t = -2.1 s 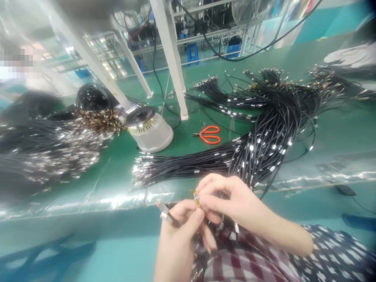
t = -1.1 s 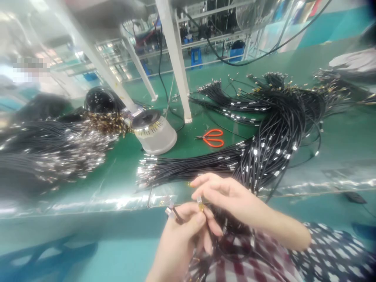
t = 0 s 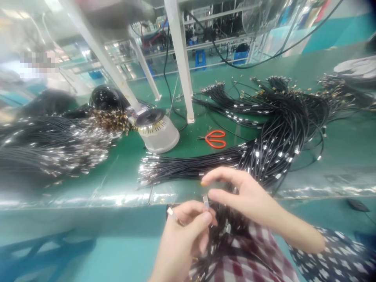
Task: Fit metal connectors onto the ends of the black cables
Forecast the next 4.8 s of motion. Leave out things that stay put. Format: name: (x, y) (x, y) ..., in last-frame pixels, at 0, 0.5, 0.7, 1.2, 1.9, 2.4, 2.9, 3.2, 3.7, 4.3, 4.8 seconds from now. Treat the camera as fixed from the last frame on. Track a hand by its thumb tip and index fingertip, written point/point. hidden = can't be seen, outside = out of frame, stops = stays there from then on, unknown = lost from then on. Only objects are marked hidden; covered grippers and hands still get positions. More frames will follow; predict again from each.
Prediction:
small yellow tape piece: (202, 184) (207, 206) (207, 206) (207, 207) (208, 207) (208, 208) (208, 207) (208, 205) (207, 205) (206, 205) (204, 203)
left hand: (213, 212)/(212, 218) (212, 209)/(209, 221) (212, 211)/(209, 222) (212, 211)/(210, 224) (212, 211)/(210, 223) (213, 212)/(210, 225) (213, 212)/(211, 221) (212, 208)/(209, 221) (204, 204)/(208, 218) (203, 203)/(206, 216) (202, 201)/(205, 217)
right hand: (209, 196)/(207, 188) (209, 206)/(213, 194) (208, 207)/(213, 195) (208, 208)/(215, 195) (211, 208)/(216, 196) (209, 207)/(216, 195) (211, 206)/(215, 195) (213, 206)/(216, 196) (209, 203)/(221, 195) (206, 206)/(221, 193) (205, 205)/(218, 193)

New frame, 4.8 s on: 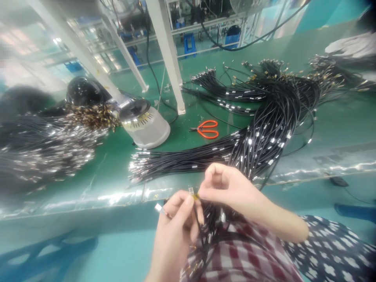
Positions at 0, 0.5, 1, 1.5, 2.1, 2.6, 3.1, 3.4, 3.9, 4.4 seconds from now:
left hand: (194, 194)/(197, 210) (202, 202)/(195, 212) (200, 200)/(199, 211) (200, 199)/(195, 211) (201, 198)/(194, 210) (205, 203)/(197, 213) (206, 204)/(198, 214) (207, 205)/(199, 213) (199, 200)/(200, 211) (206, 206)/(196, 213)
right hand: (196, 199)/(210, 185) (194, 196)/(210, 185) (195, 194)/(211, 184) (203, 195)/(214, 189) (201, 197)/(215, 186) (197, 204)/(211, 187) (198, 203)/(211, 188) (200, 201)/(211, 190) (202, 203)/(211, 192) (201, 199)/(213, 190)

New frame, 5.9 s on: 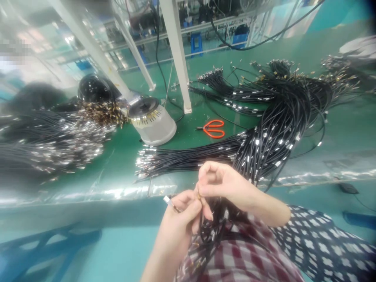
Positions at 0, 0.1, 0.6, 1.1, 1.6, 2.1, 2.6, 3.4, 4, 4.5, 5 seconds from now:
black cables with metal connectors: (200, 204) (201, 205) (188, 211) (194, 202) (188, 187) (185, 185) (185, 184) (189, 189) (205, 198) stops
small yellow tape piece: hidden hidden hidden hidden hidden hidden hidden (187, 159) (206, 193) stops
left hand: (206, 200)/(206, 208) (204, 198)/(207, 208) (219, 213)/(214, 215) (206, 196)/(209, 196) (193, 186)/(197, 190) (187, 186)/(192, 192) (186, 186)/(192, 192) (193, 189)/(199, 196) (208, 196)/(206, 185) (209, 197)/(206, 186) (206, 194)/(204, 189)
right hand: (199, 193)/(203, 182) (199, 191)/(201, 185) (190, 193)/(189, 195) (187, 187)/(192, 191) (182, 159)/(182, 161) (160, 111)/(163, 113) (154, 104)/(157, 109) (184, 159)/(193, 163) (208, 194)/(214, 195) (208, 193)/(215, 194) (210, 191)/(215, 196)

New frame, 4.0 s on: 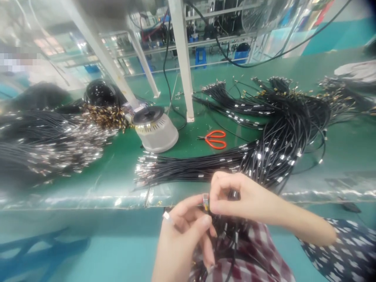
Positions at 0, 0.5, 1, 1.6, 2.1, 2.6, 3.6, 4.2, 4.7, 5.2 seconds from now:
black cables with metal connectors: (207, 213) (207, 213) (205, 213) (203, 217) (202, 214) (202, 212) (188, 236) (192, 207) (187, 206) (185, 209)
small yellow tape piece: (208, 208) (207, 207) (205, 206) (204, 212) (202, 206) (201, 204) hidden hidden hidden hidden
small yellow tape piece: hidden hidden hidden hidden hidden hidden (209, 186) (211, 207) (210, 202) (208, 196)
left hand: (210, 212)/(208, 199) (211, 213)/(208, 200) (208, 209)/(206, 203) (215, 216)/(202, 214) (208, 209)/(205, 218) (208, 206)/(204, 212) (209, 222)/(234, 267) (202, 200)/(207, 207) (204, 202)/(202, 210) (188, 198)/(193, 202)
right hand: (210, 209)/(217, 211) (211, 208)/(218, 210) (212, 206)/(218, 212) (211, 209)/(214, 216) (209, 204)/(211, 214) (205, 202)/(209, 209) (208, 183)/(202, 187) (213, 204)/(209, 197) (214, 183)/(213, 185) (210, 197)/(217, 186)

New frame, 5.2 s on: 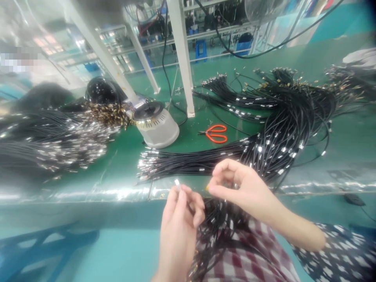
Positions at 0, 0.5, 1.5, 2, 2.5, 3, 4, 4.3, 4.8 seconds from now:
black cables with metal connectors: (186, 200) (197, 202) (200, 202) (199, 202) (200, 203) (200, 203) (196, 203) stops
small yellow tape piece: (208, 188) (202, 192) (200, 196) (199, 195) (200, 197) (201, 197) (198, 195) stops
left hand: (188, 189)/(193, 193) (203, 202)/(194, 186) (204, 202)/(195, 185) (203, 204)/(193, 186) (204, 203)/(196, 186) (204, 203)/(197, 187) (195, 191)/(194, 195) (205, 202)/(193, 200) (200, 198)/(199, 206)
right hand: (210, 188)/(216, 178) (203, 195)/(208, 183) (202, 194)/(209, 184) (203, 194)/(210, 186) (201, 195)/(208, 187) (202, 195)/(211, 187) (203, 193)/(211, 185) (203, 194)/(211, 187) (201, 191)/(209, 183)

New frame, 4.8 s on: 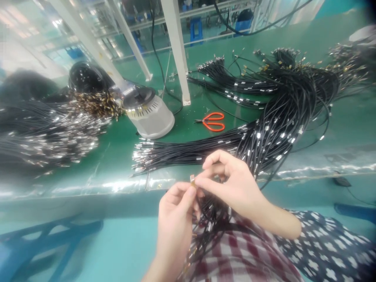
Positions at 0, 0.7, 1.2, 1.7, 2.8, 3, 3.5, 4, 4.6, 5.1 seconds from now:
black cables with metal connectors: (194, 190) (196, 193) (193, 191) (190, 191) (181, 195) (180, 197) (193, 197) (176, 214) (170, 210) hidden
small yellow tape piece: (193, 184) (195, 188) (191, 184) (189, 184) (179, 190) (178, 192) hidden hidden hidden hidden
small bunch of black cables: hidden hidden hidden hidden hidden hidden hidden hidden (193, 142) (191, 118)
left hand: (197, 187)/(196, 195) (202, 191)/(197, 197) (198, 188)/(199, 194) (197, 187)/(200, 195) (189, 190)/(192, 202) (185, 193)/(191, 204) (197, 195)/(203, 207) (179, 206)/(186, 218) (165, 206)/(171, 224) (176, 176)/(182, 169)
right hand: (197, 180)/(206, 171) (198, 186)/(207, 170) (192, 185)/(197, 166) (191, 184)/(190, 167) (204, 155)/(203, 153) (198, 167)/(196, 169) (183, 188)/(193, 192) (198, 160)/(195, 144) (194, 143)/(194, 145) (200, 129)/(201, 135)

